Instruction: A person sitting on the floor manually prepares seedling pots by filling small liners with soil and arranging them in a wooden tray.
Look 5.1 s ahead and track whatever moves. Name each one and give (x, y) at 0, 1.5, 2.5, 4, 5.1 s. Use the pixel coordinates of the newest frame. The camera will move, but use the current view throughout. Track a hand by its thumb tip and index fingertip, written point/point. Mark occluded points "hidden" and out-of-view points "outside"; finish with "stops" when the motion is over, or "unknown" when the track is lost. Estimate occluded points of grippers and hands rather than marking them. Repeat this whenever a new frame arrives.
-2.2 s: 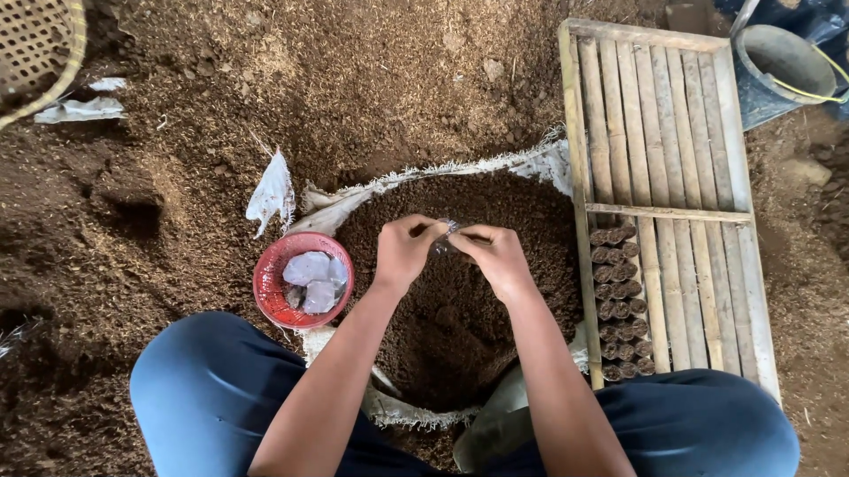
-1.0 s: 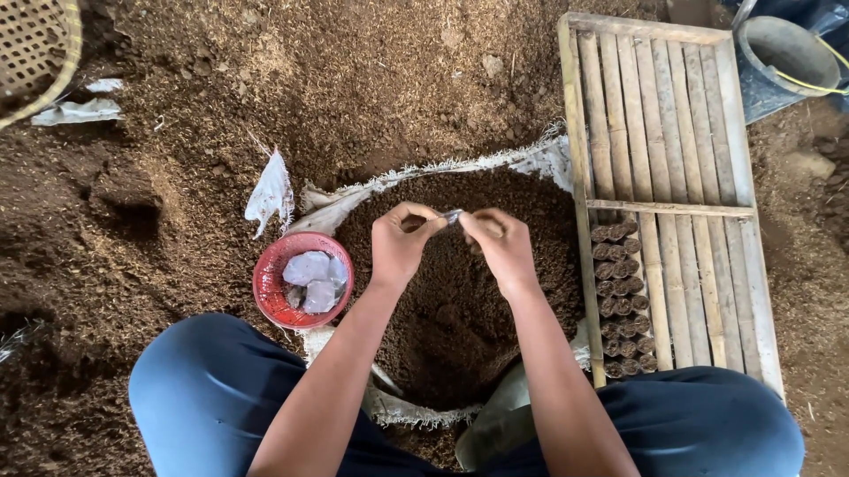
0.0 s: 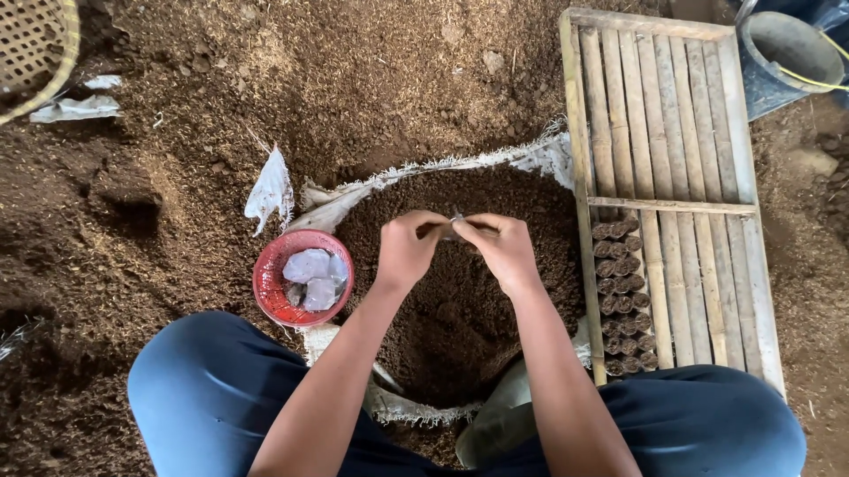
small clear plastic seedling liner: (451, 227) (428, 249) (431, 233) (430, 237) (423, 237)
left hand: (442, 224)/(449, 222) (424, 248)/(428, 249) (420, 235)/(422, 248) (426, 242)/(425, 252) (420, 243)/(421, 230)
right hand: (454, 226)/(462, 225) (428, 269)/(441, 239) (480, 180)/(464, 201) (426, 243)/(431, 238) (464, 224)/(476, 238)

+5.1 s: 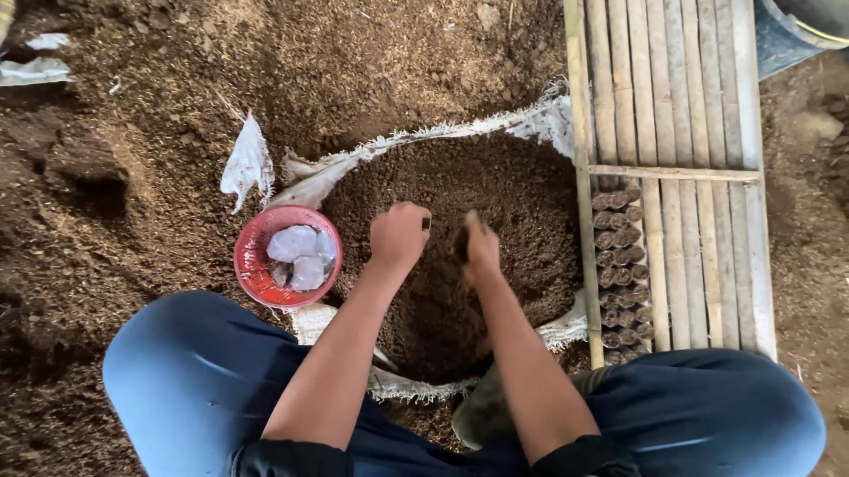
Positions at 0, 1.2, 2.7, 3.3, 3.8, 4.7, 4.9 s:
right hand: (469, 209)/(480, 223) (471, 170)/(458, 191) (439, 183)/(441, 178) (431, 218)/(435, 211) (432, 216)/(435, 210) (408, 267)/(420, 246) (413, 280)/(420, 263)

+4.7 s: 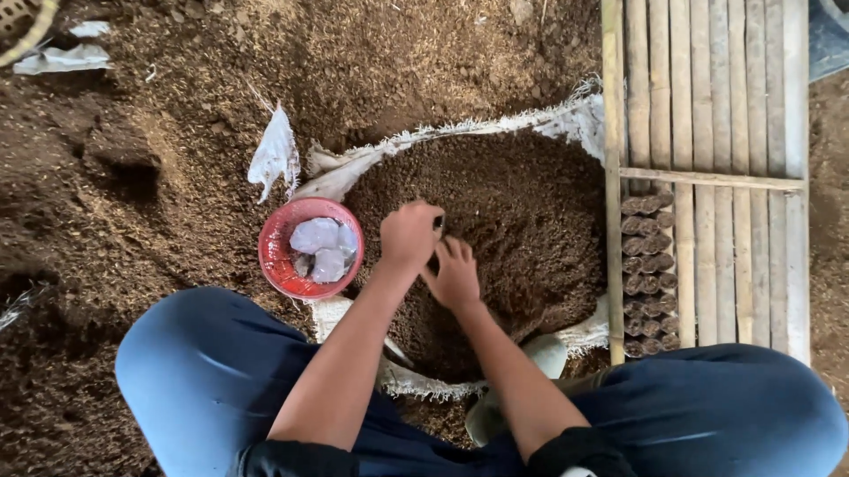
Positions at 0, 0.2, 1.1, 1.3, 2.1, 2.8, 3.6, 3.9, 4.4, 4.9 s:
small clear plastic seedling liner: (438, 223) (440, 221) (442, 218) (444, 217) (442, 219) (425, 224) (463, 216) (462, 212) stops
left hand: (432, 223)/(441, 218) (435, 224)/(442, 217) (437, 222)/(439, 212) (434, 221)/(445, 211) (433, 221)/(435, 224) (430, 221)/(436, 219) (452, 211)/(455, 210) (452, 207)/(454, 206) stops
right hand: (423, 265)/(436, 245) (428, 277)/(435, 262) (452, 210)/(451, 196) (444, 213)/(440, 206) (440, 222)/(450, 207) (455, 229)/(458, 215) (458, 216)/(454, 204) (458, 216)/(454, 204) (460, 202)/(455, 196) (460, 205)/(459, 198)

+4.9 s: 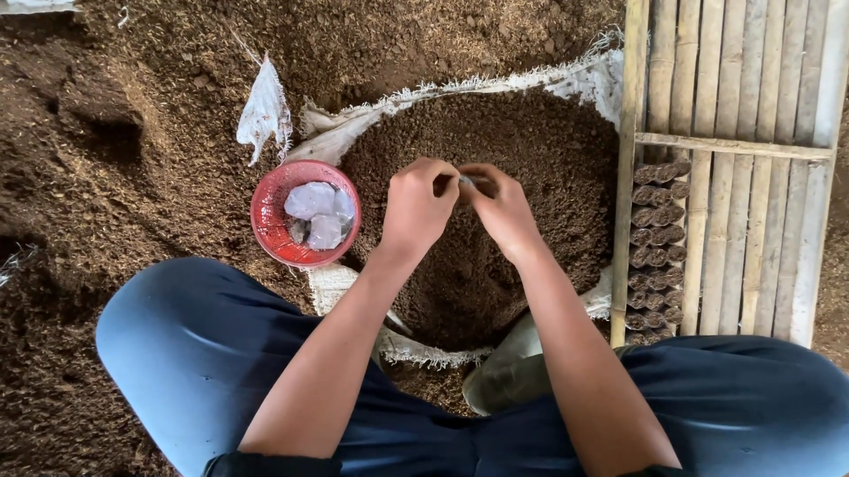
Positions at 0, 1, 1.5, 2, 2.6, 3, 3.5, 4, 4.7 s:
small clear plastic seedling liner: (463, 182) (462, 179) (463, 182) (465, 179) (458, 174) (453, 170) stops
left hand: (450, 177)/(455, 175) (449, 175)/(452, 176) (449, 176)/(451, 174) (453, 175)/(453, 175) (446, 169)/(446, 169) (455, 169)/(439, 165) (457, 166)/(442, 154) (458, 167)/(449, 155) (460, 168)/(452, 154)
right hand: (457, 179)/(458, 171) (451, 176)/(450, 165) (448, 180)/(453, 170) (456, 177)/(456, 170) (469, 170)/(468, 169) (472, 168)/(468, 165) (468, 172)/(469, 172) (465, 171)/(466, 162) (472, 166)/(469, 157)

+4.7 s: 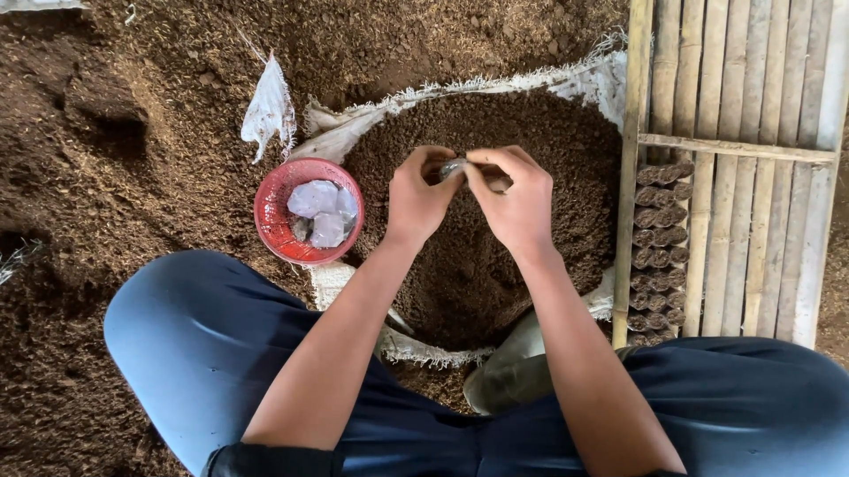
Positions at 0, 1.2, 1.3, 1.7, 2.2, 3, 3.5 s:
left hand: (459, 167)/(451, 154) (455, 150)/(448, 148) (453, 153)/(446, 152) (459, 161)/(452, 150) (468, 168)/(462, 149) (457, 155)/(463, 149) (454, 154)/(467, 148)

